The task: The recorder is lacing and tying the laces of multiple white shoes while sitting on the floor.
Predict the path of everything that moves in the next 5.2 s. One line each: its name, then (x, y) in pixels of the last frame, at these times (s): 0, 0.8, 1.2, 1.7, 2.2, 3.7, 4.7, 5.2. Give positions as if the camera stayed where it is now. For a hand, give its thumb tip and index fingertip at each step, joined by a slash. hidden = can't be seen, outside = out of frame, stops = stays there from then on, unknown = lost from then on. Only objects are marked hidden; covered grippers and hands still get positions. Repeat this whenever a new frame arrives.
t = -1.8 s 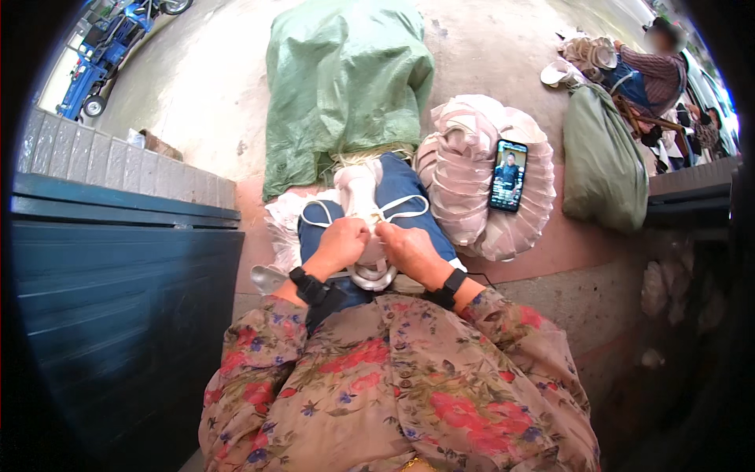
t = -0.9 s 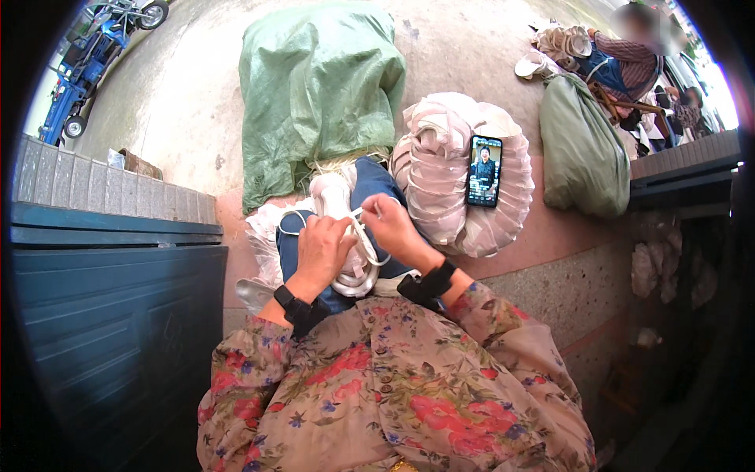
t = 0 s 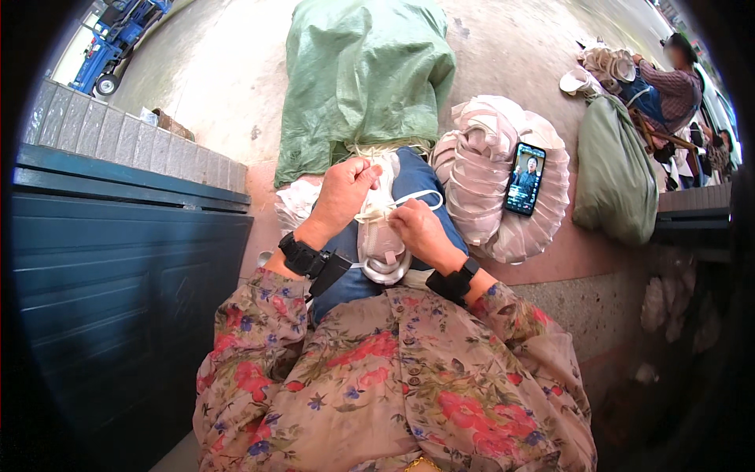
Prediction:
left hand: (380, 170)/(374, 184) (364, 227)/(366, 204) (364, 229)/(367, 202) (374, 227)/(365, 198) (374, 225)/(364, 198) (363, 220)/(360, 214) (344, 209)/(343, 205) (367, 226)/(358, 217)
right hand: (395, 222)/(394, 220) (384, 224)/(387, 221) (377, 223)/(379, 218) (377, 221)/(375, 214) (379, 223)/(379, 214) (408, 231)/(410, 223) (528, 264)/(528, 266) (516, 293)/(520, 294)

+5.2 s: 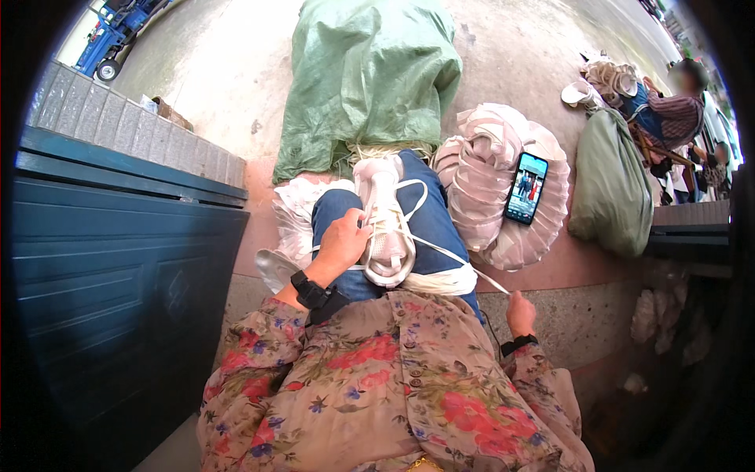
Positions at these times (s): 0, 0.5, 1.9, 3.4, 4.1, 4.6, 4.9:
left hand: (369, 228)/(361, 219) (376, 239)/(364, 239) (344, 258)/(334, 261) (281, 244)/(279, 244) (376, 220)/(376, 217) (375, 223)/(377, 219) (364, 226)/(363, 217)
right hand: (511, 299)/(515, 300) (421, 185)/(417, 163) (406, 214)/(420, 231) (411, 219)/(408, 209) (404, 223)/(403, 214) (399, 219)/(402, 216) (407, 226)/(408, 223)

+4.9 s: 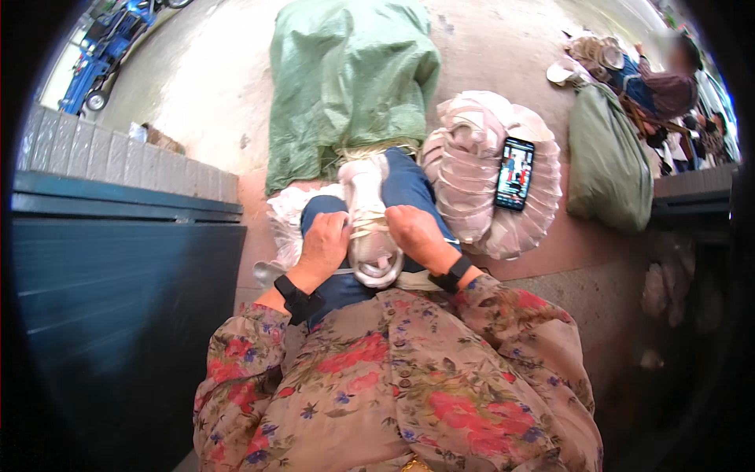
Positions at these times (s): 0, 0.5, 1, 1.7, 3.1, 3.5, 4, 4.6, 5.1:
white shoelace: (369, 219) (369, 225) (371, 227) (355, 228) (369, 222) (365, 222) (370, 223) stops
left hand: (350, 230)/(348, 221) (334, 250)/(335, 257) (339, 251)/(339, 254) (243, 212)/(249, 199) (337, 241)/(339, 236) (343, 237)/(343, 235) (343, 239)/(342, 239) (353, 240)/(346, 238) (351, 243)/(349, 233)
right hand: (393, 225)/(393, 222) (395, 233)/(398, 231) (413, 236)/(411, 236) (562, 165)/(551, 143) (400, 235)/(399, 233) (397, 229)/(396, 228) (398, 230)/(403, 233) (394, 238)/(398, 236) (398, 238)/(392, 229)

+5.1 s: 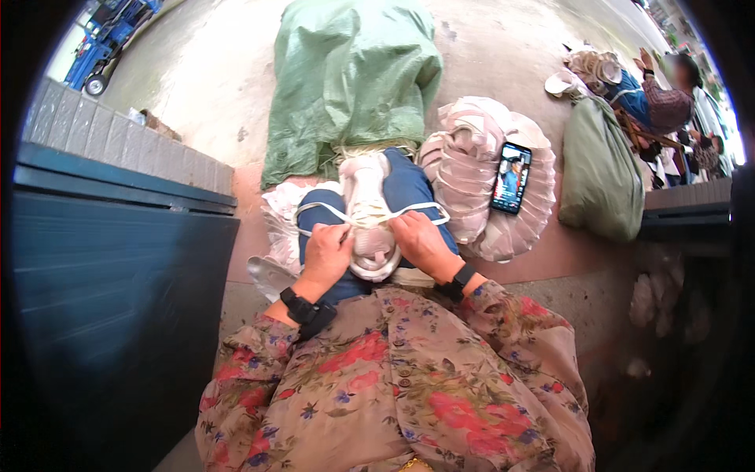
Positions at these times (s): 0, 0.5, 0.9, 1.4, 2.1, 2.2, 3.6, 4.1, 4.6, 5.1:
left hand: (349, 238)/(348, 228) (343, 224)/(352, 212) (331, 234)/(330, 233) (336, 232)/(333, 231) (348, 227)/(346, 221) (350, 227)/(348, 221) (343, 242)/(345, 248) (342, 240)/(340, 239) (350, 241)/(345, 241) (348, 243)/(346, 238)
right hand: (397, 235)/(391, 225) (417, 216)/(409, 211) (435, 208)/(430, 209) (361, 239)/(362, 233) (529, 160)/(517, 170) (547, 160)/(534, 169) (412, 231)/(410, 232) (404, 236)/(401, 234) (402, 236)/(402, 236) (395, 243)/(396, 238)

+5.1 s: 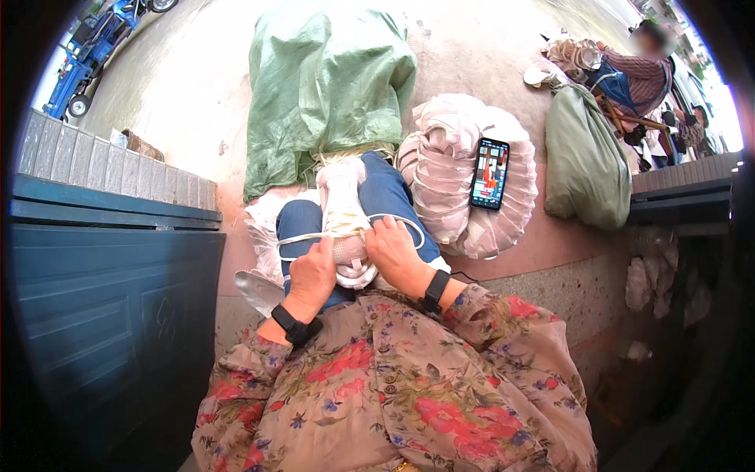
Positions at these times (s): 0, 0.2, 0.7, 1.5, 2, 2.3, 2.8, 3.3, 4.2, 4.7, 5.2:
white shoe upper: hidden hidden hidden hidden hidden (204, 265) (272, 229) (353, 251) (342, 237) (340, 233) (349, 227)
bundle of white shoe uppers: (262, 242) (262, 242) (262, 242) (262, 242) (258, 250) (215, 239) (258, 251) (262, 270) stops
left hand: (329, 253)/(326, 247) (329, 259)/(331, 251) (339, 237)/(337, 235) (245, 252)/(252, 239) (231, 270)/(229, 271) (172, 244)/(175, 232) (274, 258)/(280, 259) (297, 278)/(291, 272) (333, 262)/(318, 258) (336, 265)/(322, 259) (379, 264)/(377, 256)
right hand: (375, 249)/(376, 244) (375, 251)/(372, 242) (363, 239)/(358, 234) (431, 225)/(431, 222) (376, 251)/(373, 242) (265, 299)/(263, 268) (285, 227)/(281, 223) (377, 235)/(361, 233) (365, 258)/(373, 241) (371, 260)/(376, 244) (412, 277)/(409, 271)

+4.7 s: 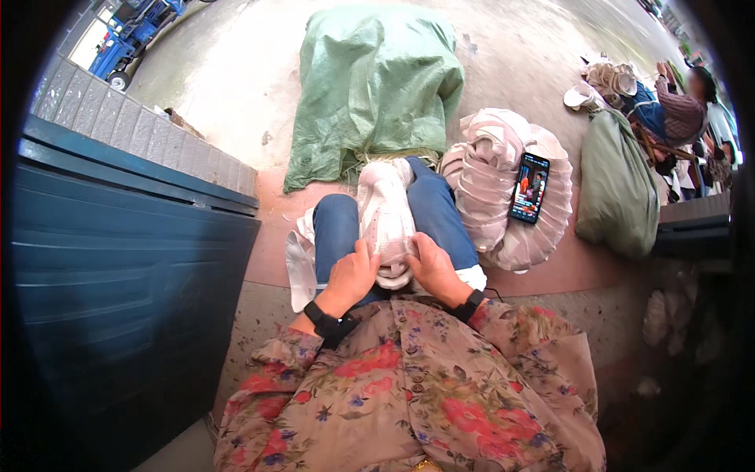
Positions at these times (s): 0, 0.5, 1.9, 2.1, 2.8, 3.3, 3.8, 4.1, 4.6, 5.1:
white shoelace: hidden (431, 277) (429, 246) (452, 236) (463, 259) (412, 223) (393, 216) (391, 214) (384, 215) (381, 227)
left hand: (376, 257)/(363, 250) (419, 260)/(418, 252) (430, 267)/(428, 269) (409, 253)/(413, 264) (388, 250)/(388, 264) (376, 227)/(371, 222) (387, 219)/(376, 216) (388, 218)/(377, 215) (384, 216)/(376, 206) (382, 215)/(378, 210)
right hand: (410, 256)/(417, 241) (449, 277)/(446, 271) (443, 227)/(440, 221) (493, 219)/(491, 214) (393, 257)/(388, 259) (419, 227)/(414, 225) (405, 214)/(407, 216) (403, 212)/(406, 213) (398, 212)/(395, 211) (391, 211)/(389, 202)

